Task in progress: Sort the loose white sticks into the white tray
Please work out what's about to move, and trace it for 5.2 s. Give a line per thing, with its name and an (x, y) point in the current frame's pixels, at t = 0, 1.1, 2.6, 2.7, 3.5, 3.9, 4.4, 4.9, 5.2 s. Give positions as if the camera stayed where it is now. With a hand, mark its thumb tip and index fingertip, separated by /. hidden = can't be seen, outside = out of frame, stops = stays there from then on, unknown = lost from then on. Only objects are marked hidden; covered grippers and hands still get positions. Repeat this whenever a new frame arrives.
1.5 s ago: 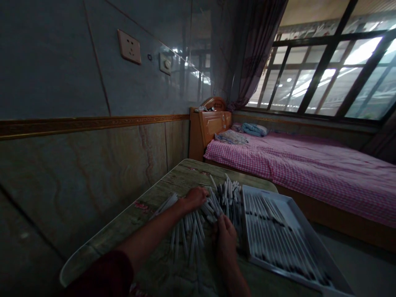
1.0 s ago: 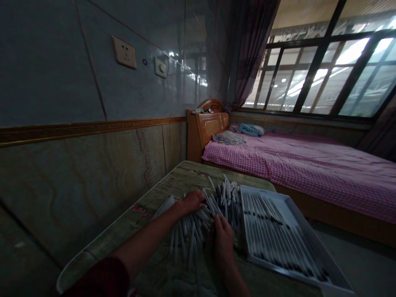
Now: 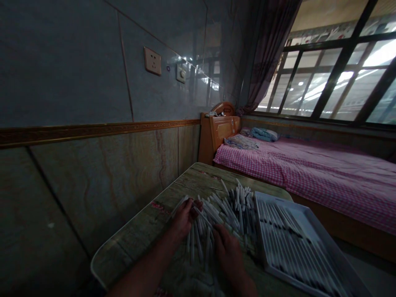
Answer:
left hand: (194, 200)/(193, 201) (201, 203)/(201, 201) (198, 204)/(200, 201) (199, 204)/(201, 202) (200, 207)/(203, 205) (205, 209)/(207, 211) (203, 205)/(204, 209) (202, 203)/(199, 204) (200, 202)/(199, 205)
right hand: (214, 232)/(210, 228) (217, 230)/(212, 237) unknown

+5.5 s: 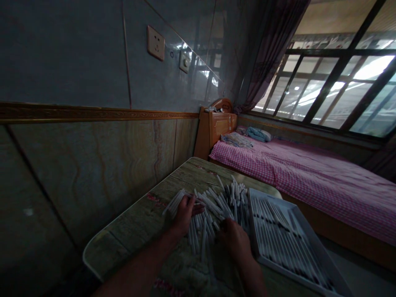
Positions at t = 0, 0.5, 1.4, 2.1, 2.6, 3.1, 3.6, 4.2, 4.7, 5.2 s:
white pen-like stick: (196, 199) (195, 199) (202, 208) (209, 212) (205, 206) (206, 207) (210, 209) (210, 210) (210, 211) (212, 214)
left hand: (197, 194)/(195, 198) (195, 193)/(194, 198) (205, 201)/(203, 204) (207, 205)/(207, 207) (203, 200)/(201, 201) (205, 202)/(202, 202) (206, 204)/(203, 204) (208, 206)/(203, 205) (209, 207)/(204, 206) (211, 210)/(206, 210)
right hand: (226, 232)/(223, 228) (221, 231)/(217, 227) (221, 224)/(216, 221) (217, 217)/(220, 219) (218, 238)/(218, 235) (224, 240)/(219, 238) (220, 215)/(221, 216) (220, 216)/(220, 216) (219, 217)/(218, 217) (223, 223)/(217, 221)

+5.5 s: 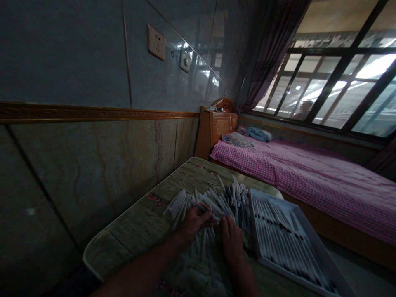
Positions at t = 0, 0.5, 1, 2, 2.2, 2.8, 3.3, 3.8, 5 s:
white pen-like stick: (213, 216) (214, 216) (214, 217) (221, 210) (222, 202) (223, 200) (215, 204) (210, 205) (209, 207)
left hand: (213, 212)/(208, 210) (213, 212)/(208, 211) (213, 211)/(207, 211) (213, 207)/(215, 204) (208, 193)/(213, 192) unknown
right hand: (223, 219)/(220, 225) (223, 221)/(219, 224) (222, 218)/(218, 228) (224, 214)/(221, 226) (231, 212)/(225, 221) (228, 211)/(224, 218) (222, 215)/(218, 213) unknown

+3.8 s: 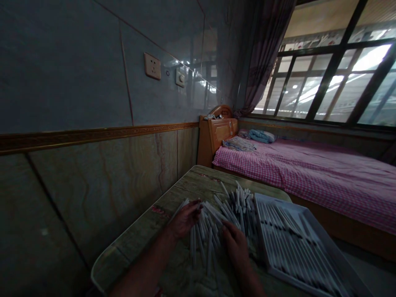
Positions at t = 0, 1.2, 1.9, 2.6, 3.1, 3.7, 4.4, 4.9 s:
white pen-like stick: (213, 214) (212, 216) (211, 221) (226, 211) (289, 218) (292, 221) hidden hidden
left hand: (199, 206)/(200, 202) (200, 208)/(199, 206) (203, 208)/(201, 207) (189, 199)/(191, 195) (185, 197)/(187, 197) (175, 197)/(176, 193) (195, 210)/(197, 205) (195, 211)/(198, 205)

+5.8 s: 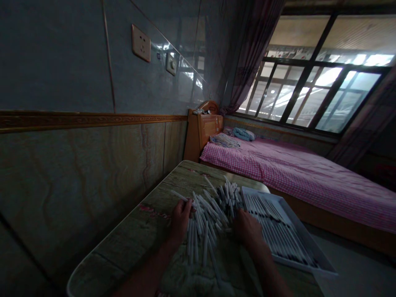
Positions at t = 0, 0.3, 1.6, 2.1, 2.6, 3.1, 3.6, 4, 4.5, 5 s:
white pen-like stick: (181, 197) (176, 195) (181, 198) (190, 201) (172, 203) (155, 204) (155, 213) (156, 212) (155, 211) (160, 212)
left hand: (192, 200)/(193, 205) (186, 198)/(186, 201) (188, 196)/(188, 201) (201, 204)/(199, 207) unknown
right hand: (237, 219)/(237, 219) (240, 224)/(236, 223) (213, 223)/(207, 220) (213, 223)/(207, 218) (219, 221)/(215, 217) (226, 218)/(221, 215) (245, 243)/(239, 233) (242, 242)/(236, 232) (227, 253)/(221, 241) (223, 250)/(216, 244)

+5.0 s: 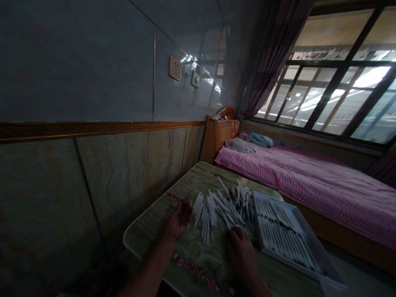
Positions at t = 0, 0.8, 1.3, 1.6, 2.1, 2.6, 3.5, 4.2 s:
white pen-like stick: (181, 201) (183, 205) (183, 206) (183, 206) (185, 207) (204, 229) (206, 230) (208, 230)
small dark pen tip: hidden hidden hidden hidden (230, 203) (228, 211) (222, 233) (223, 232)
left hand: (182, 206)/(183, 201) (184, 208)/(186, 206) (185, 209)/(186, 207) (186, 208)/(186, 207) (190, 208)/(189, 209) (208, 228)/(205, 227) (214, 231)/(209, 229) (214, 231)/(210, 229)
right hand: (231, 241)/(225, 235) (236, 214)/(234, 205) (236, 200)/(232, 199) (233, 197)/(230, 200) (232, 207)/(228, 205) unknown

